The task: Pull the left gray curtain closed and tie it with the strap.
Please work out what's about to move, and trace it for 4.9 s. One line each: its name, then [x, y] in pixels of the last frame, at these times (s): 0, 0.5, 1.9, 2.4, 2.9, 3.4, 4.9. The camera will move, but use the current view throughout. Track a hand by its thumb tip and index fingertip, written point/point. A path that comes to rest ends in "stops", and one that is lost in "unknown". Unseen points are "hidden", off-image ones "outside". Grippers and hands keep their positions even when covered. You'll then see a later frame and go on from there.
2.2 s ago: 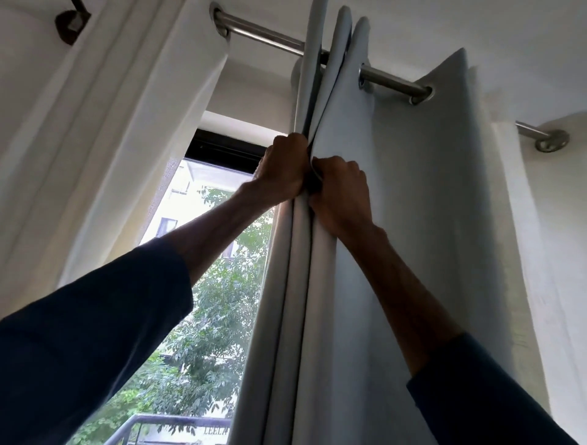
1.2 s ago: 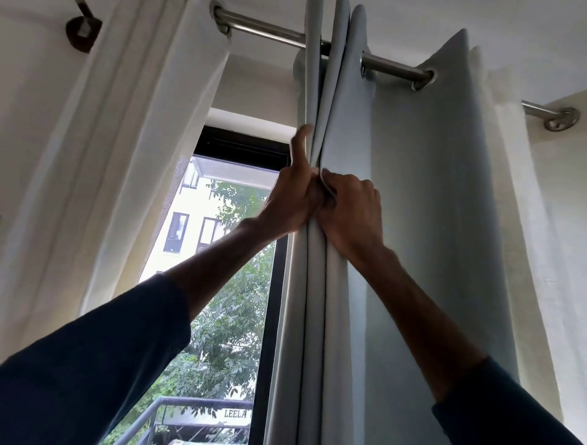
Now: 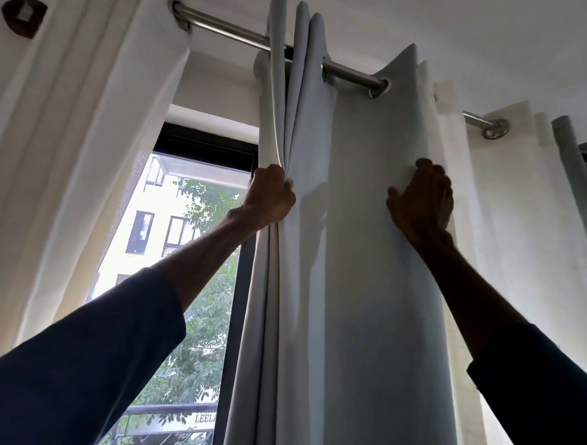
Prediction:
gray eyelet curtain: [339, 266] [321, 267] [277, 257] [297, 274] [298, 282] [296, 278] [284, 309]
left hand: [287, 180]/[276, 192] [285, 181]/[274, 193] [267, 178]/[256, 186] [285, 179]/[270, 192] [293, 186]/[276, 201] [300, 197]/[287, 200] [305, 226]/[291, 252]
right hand: [393, 189]/[420, 163] [362, 188]/[372, 197] [286, 146]/[292, 149] [308, 193]/[318, 202] [296, 195]/[296, 190] [293, 218]/[292, 225] [291, 291]/[282, 267]

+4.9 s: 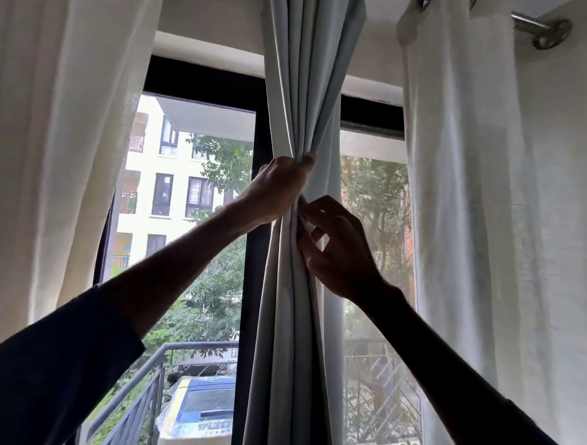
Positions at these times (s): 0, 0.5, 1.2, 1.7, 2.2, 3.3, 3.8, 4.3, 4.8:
gray eyelet curtain: [295, 248] [304, 255] [306, 284] [318, 388] outside outside outside outside outside
left hand: [316, 160]/[301, 188] [310, 175]/[295, 173] [291, 195]/[279, 196] [314, 279]/[306, 253] [324, 389]/[303, 373] outside outside outside outside
right hand: [302, 229]/[292, 204] [320, 192]/[302, 197] [317, 231]/[324, 241] [320, 281]/[340, 262] [323, 415]/[325, 443] outside outside outside outside

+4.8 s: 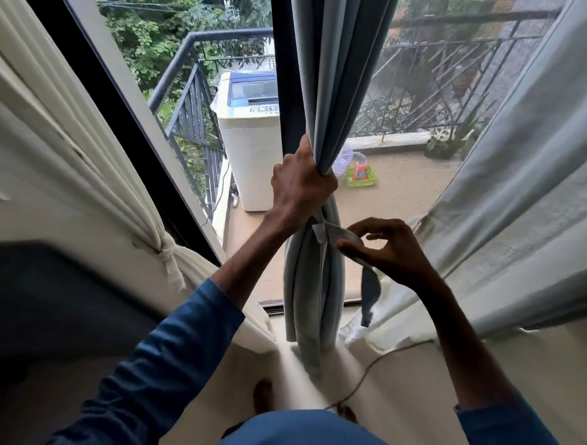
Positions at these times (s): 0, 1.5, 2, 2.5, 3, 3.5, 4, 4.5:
gray eyelet curtain: [330, 138] [331, 149] [326, 157] [323, 152] [335, 149] [340, 145] [328, 143] [311, 147]
gray fabric tieback strap: [360, 255] [328, 226] [323, 232] [318, 227] [292, 239] [316, 227] [297, 236] [335, 227]
left hand: [322, 165]/[313, 147] [329, 182]/[321, 182] [332, 193]/[317, 200] [330, 187]/[315, 187] [333, 176]/[317, 180] [335, 171]/[320, 182] [327, 187]/[328, 187] [320, 185]/[320, 185]
right hand: [337, 244]/[347, 244] [339, 196]/[328, 207] [331, 212]/[319, 210] [325, 209]/[313, 211] [277, 240]/[306, 261] [297, 229]/[299, 243] [291, 244]/[296, 247] [370, 233]/[373, 228]

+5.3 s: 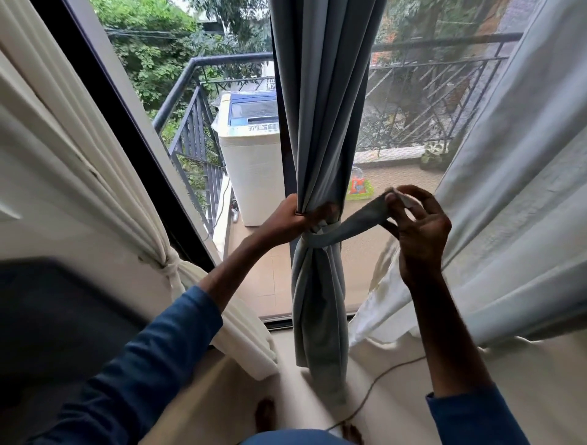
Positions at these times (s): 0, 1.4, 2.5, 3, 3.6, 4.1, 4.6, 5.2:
gray eyelet curtain: [321, 170] [315, 160] [330, 168] [318, 163] [318, 165] [322, 173] [330, 167] [339, 174]
gray fabric tieback strap: [353, 226] [313, 220] [319, 235] [317, 222] [321, 226] [325, 222] [327, 222] [330, 238]
left hand: [331, 208]/[327, 219] [320, 190]/[325, 200] [338, 195]/[333, 201] [325, 186]/[317, 196] [323, 193]/[323, 196] [341, 223]/[332, 212] [346, 231]/[327, 206] [335, 253]/[333, 284]
right hand: [390, 199]/[400, 192] [333, 217]/[321, 212] [347, 230]/[337, 222] [325, 241]/[324, 241] [343, 257]/[340, 254] [340, 243]/[334, 241] [337, 245]/[332, 244] [357, 259]/[352, 260]

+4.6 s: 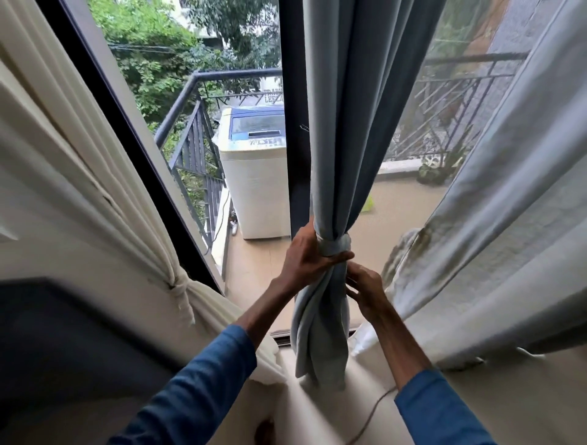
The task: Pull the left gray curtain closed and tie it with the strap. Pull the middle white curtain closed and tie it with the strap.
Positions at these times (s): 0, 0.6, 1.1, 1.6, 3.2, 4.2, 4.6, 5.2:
gray fabric tieback strap: [335, 244] [338, 259] [338, 259] [338, 259] hidden hidden hidden hidden
left hand: [355, 253]/[334, 227] [343, 275]/[341, 307] [419, 271]/[411, 263] outside unknown
right hand: [344, 265]/[338, 264] [365, 280]/[359, 281] [435, 274]/[427, 274] outside unknown

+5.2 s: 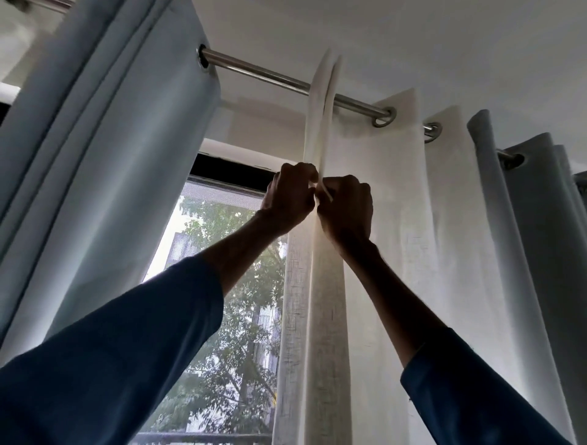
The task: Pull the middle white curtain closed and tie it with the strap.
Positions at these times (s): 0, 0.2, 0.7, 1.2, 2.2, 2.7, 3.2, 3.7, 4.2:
white sheer curtain: [362, 280] [356, 288] [376, 287] [383, 299] [371, 300] [368, 295] [369, 302] [374, 313] [394, 311]
left hand: [310, 187]/[314, 185] [310, 204]/[311, 195] [315, 236]/[317, 233] [295, 255]/[290, 277] [291, 260]/[292, 226] [287, 244]/[284, 226] [297, 244]/[291, 224] [299, 245]/[281, 271] [325, 259]/[298, 264]
right hand: [331, 201]/[333, 209] [329, 212]/[327, 219] [325, 242]/[320, 248] [313, 286]/[303, 260] [398, 244]/[434, 243] [330, 238]/[317, 234] [325, 268]/[332, 280] [308, 277]/[323, 299] [309, 295]/[304, 295]

